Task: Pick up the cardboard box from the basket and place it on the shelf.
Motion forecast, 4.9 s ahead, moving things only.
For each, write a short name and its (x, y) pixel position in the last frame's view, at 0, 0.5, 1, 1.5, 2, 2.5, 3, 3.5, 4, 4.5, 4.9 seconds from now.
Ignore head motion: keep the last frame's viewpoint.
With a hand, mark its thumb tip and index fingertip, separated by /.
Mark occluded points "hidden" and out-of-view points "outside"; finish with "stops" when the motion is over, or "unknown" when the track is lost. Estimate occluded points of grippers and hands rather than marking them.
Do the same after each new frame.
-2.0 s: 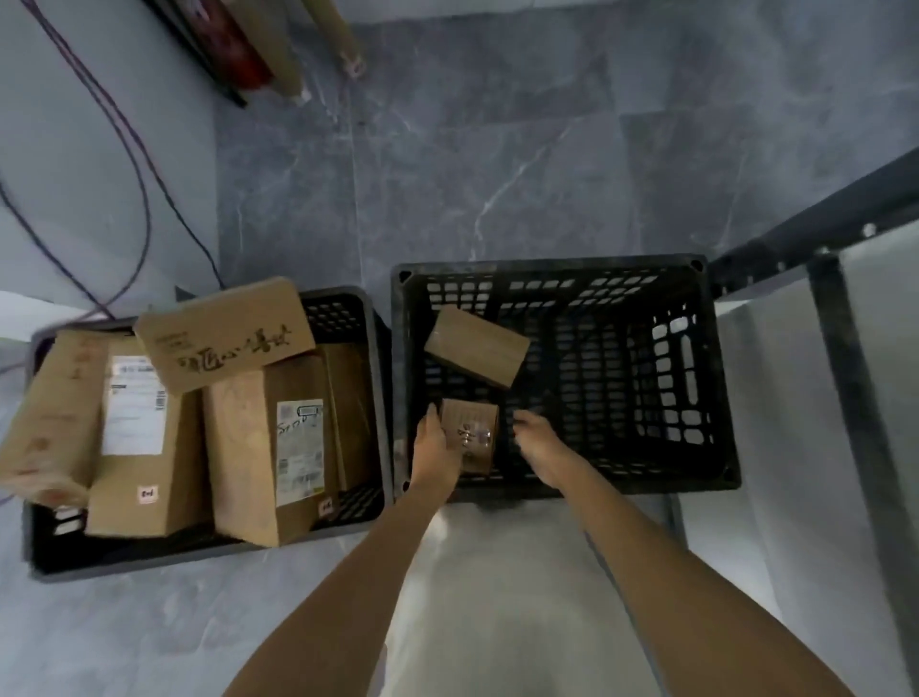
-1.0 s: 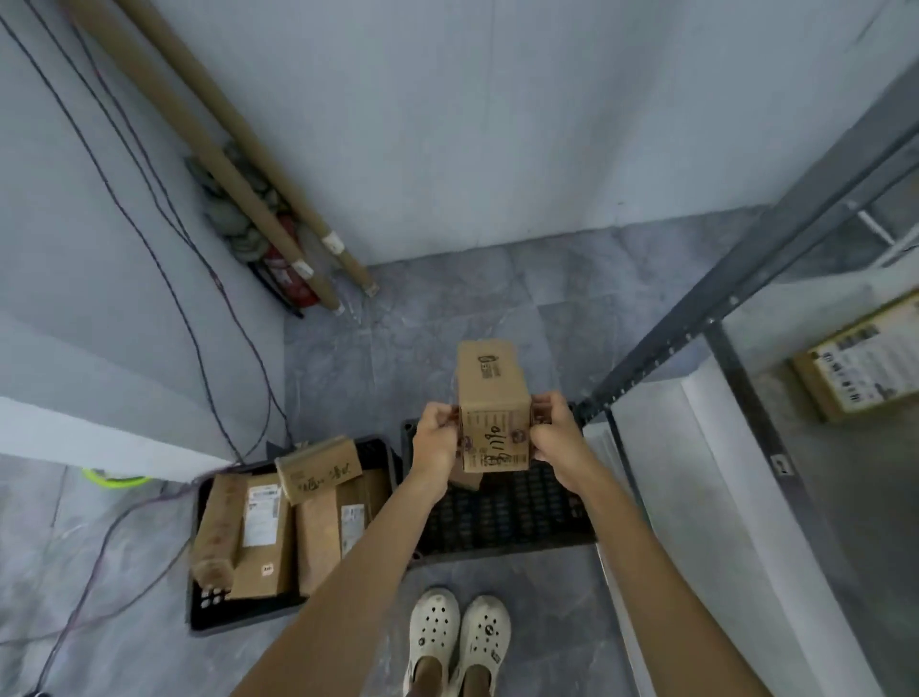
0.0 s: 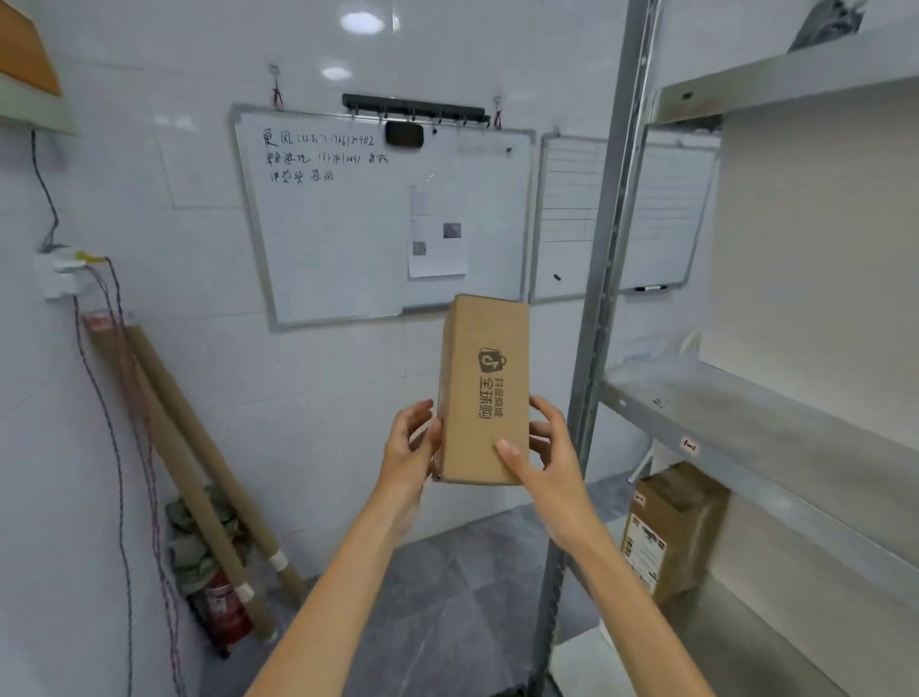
narrow cardboard box with printed logo: (482, 389) (549, 383) (839, 502) outside hidden hidden hidden hidden outside outside outside
left hand: (436, 417)/(439, 408) (525, 428)/(542, 403) (790, 605)/(788, 506) outside unknown
right hand: (495, 441)/(520, 395) (540, 458)/(605, 393) (844, 642)/outside unknown

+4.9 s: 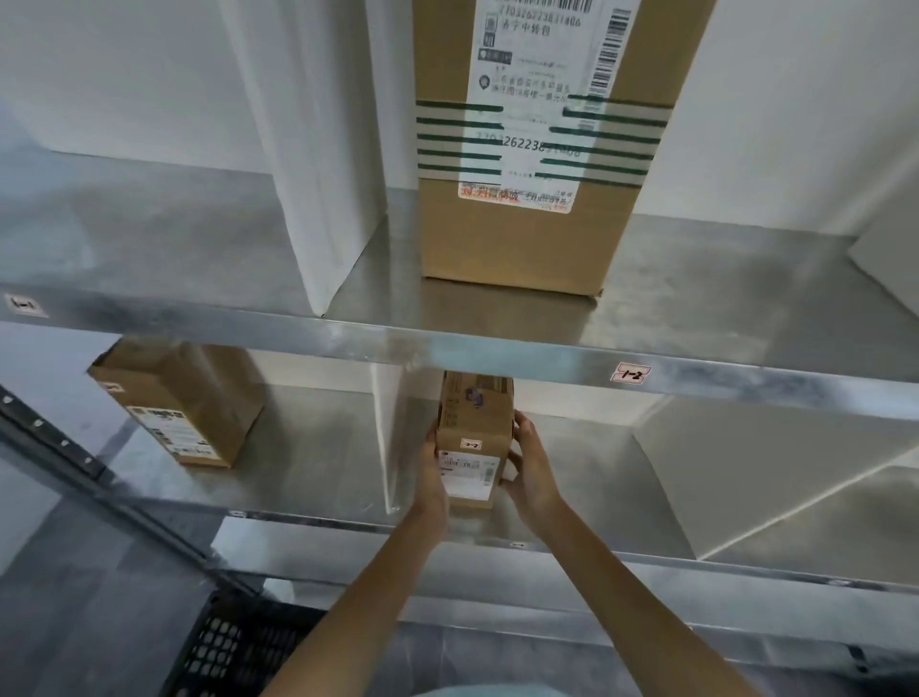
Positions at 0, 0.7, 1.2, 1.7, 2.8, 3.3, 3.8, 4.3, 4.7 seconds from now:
narrow cardboard box with printed logo: (472, 437) (463, 423) stops
left hand: (435, 434)/(473, 437) (418, 415)/(451, 416) (389, 589)/(399, 558) outside outside outside outside outside unknown
right hand: (519, 418)/(498, 410) (514, 404)/(514, 392) (500, 573)/(486, 529) outside outside outside (26, 677)/(46, 692) outside outside

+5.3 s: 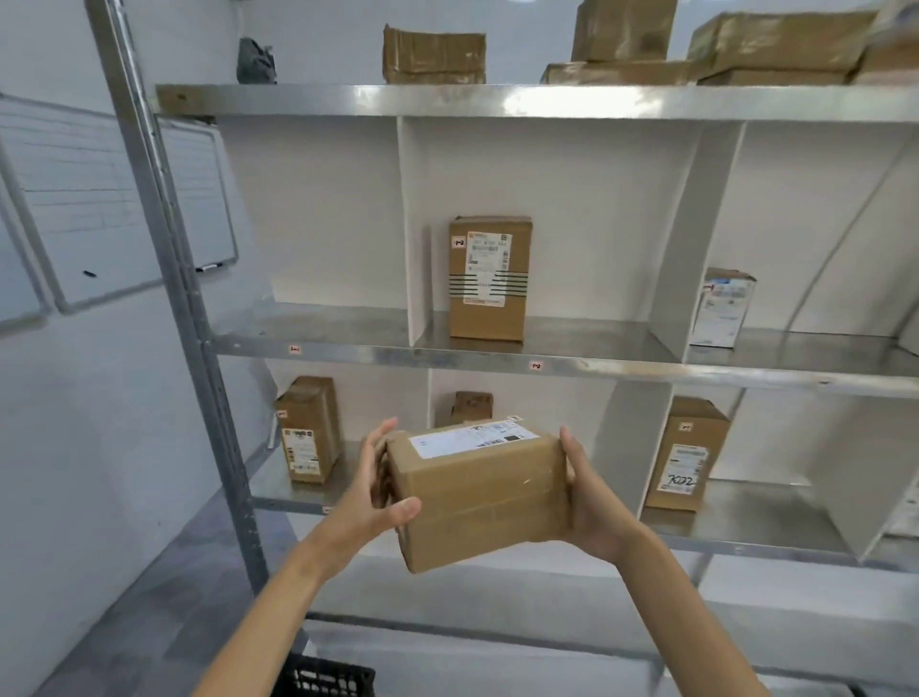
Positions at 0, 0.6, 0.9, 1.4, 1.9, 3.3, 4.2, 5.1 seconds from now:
plain cardboard box with white label: (478, 492) (541, 494) (533, 486) (538, 462) (509, 439) (261, 289) (286, 277) (291, 278)
left hand: (429, 512)/(404, 421) (459, 458)/(485, 460) (468, 466)/(490, 458) (489, 487)/(476, 463) (488, 444)/(483, 425) (246, 304)/(239, 296) (269, 289)/(262, 284) (109, 438)/(91, 425)
right hand: (563, 423)/(512, 440) (619, 455)/(582, 410) (601, 446)/(573, 399) (624, 407)/(591, 411) (560, 397)/(565, 363) (278, 317)/(290, 286) (300, 308)/(313, 279) (210, 400)/(204, 380)

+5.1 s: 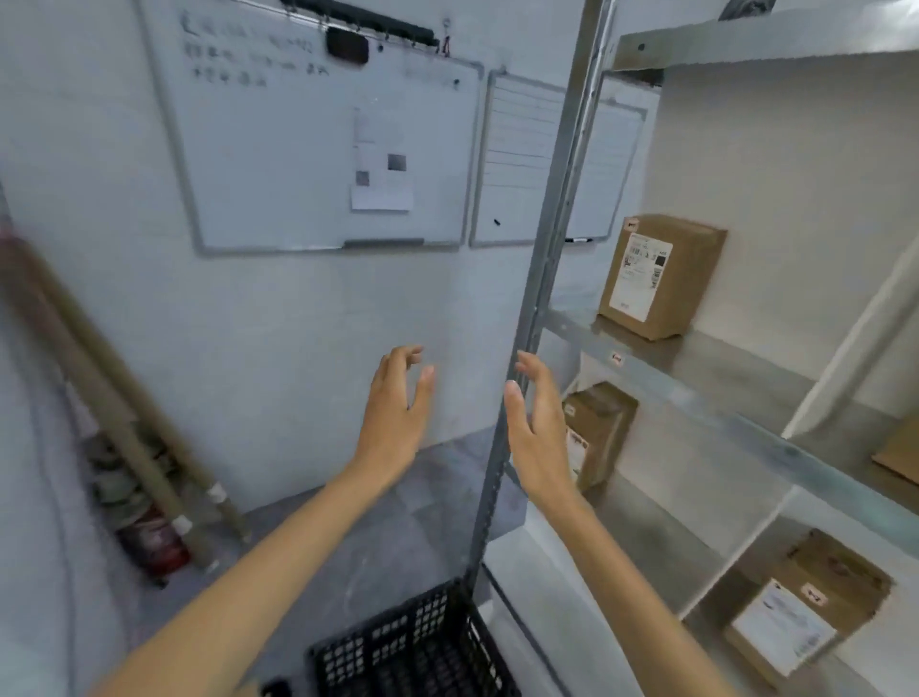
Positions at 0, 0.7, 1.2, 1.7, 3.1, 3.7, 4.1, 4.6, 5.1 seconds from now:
cardboard box with handwriting and orange-edged label: hidden outside outside outside (203, 565) (301, 410) (360, 401) (456, 488) (507, 562)
left hand: (426, 369)/(422, 350) outside outside outside (124, 600)/(140, 596) (239, 416)/(234, 409) (273, 410)/(320, 382) (358, 528)/(441, 466) (397, 615)/(484, 515)
right hand: (509, 380)/(516, 356) (114, 672)/(111, 640) (135, 676)/(127, 672) (219, 623)/(213, 630) (250, 535)/(255, 521) (372, 366)/(373, 394) (448, 388)/(443, 400) (553, 411)/(538, 434) (630, 478)/(621, 455)

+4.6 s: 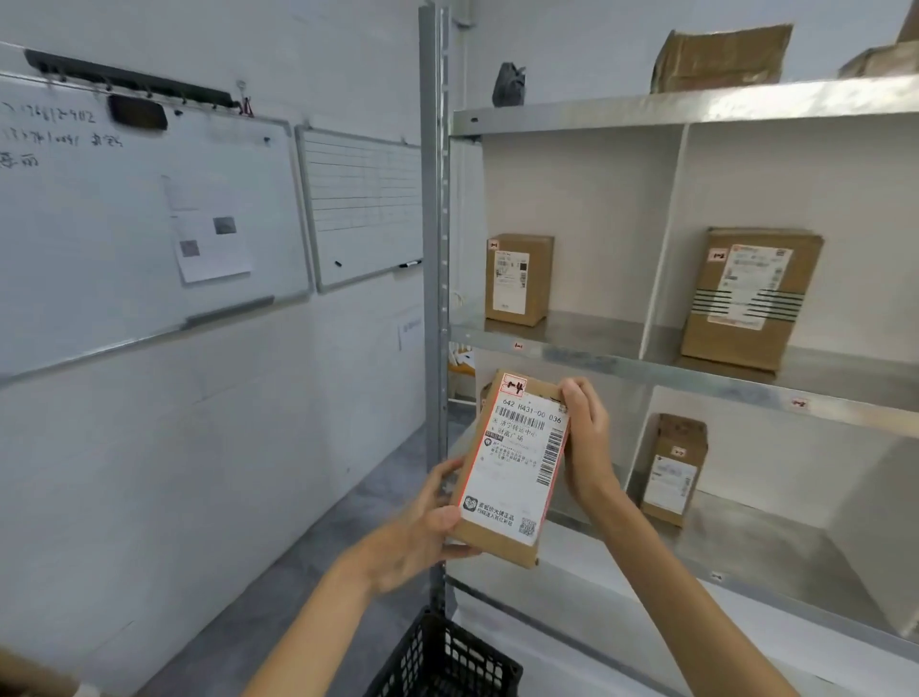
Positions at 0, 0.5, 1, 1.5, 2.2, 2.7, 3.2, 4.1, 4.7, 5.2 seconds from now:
cardboard box with handwriting and orange-edged label: (513, 466) (579, 488) (661, 506) outside outside hidden hidden hidden outside outside
left hand: (476, 522)/(474, 465) (547, 551)/(534, 476) (634, 566)/(618, 501) outside outside unknown
right hand: (555, 383)/(549, 403) (632, 396)/(608, 391) (668, 485)/(721, 429) outside unknown

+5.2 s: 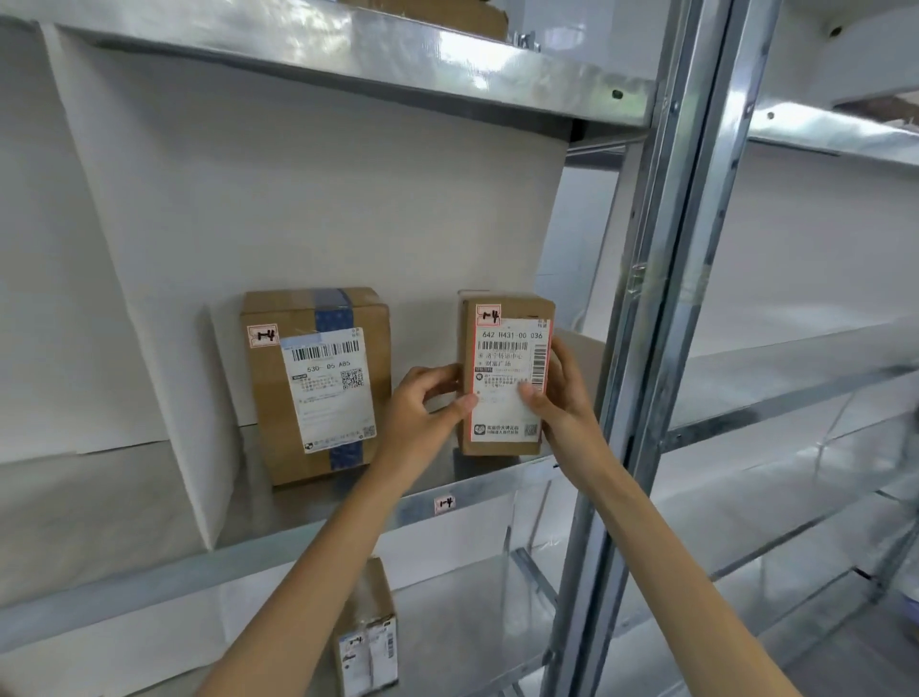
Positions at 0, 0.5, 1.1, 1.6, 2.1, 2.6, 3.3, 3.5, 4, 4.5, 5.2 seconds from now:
left hand: (476, 394)/(468, 368) (485, 409)/(460, 381) (476, 395)/(458, 371) (476, 385)/(440, 360) (209, 475)/(206, 429) unknown
right hand: (520, 382)/(536, 335) (524, 398)/(532, 349) (508, 383)/(516, 341) (536, 369)/(545, 335) (340, 455)/(321, 393) unknown

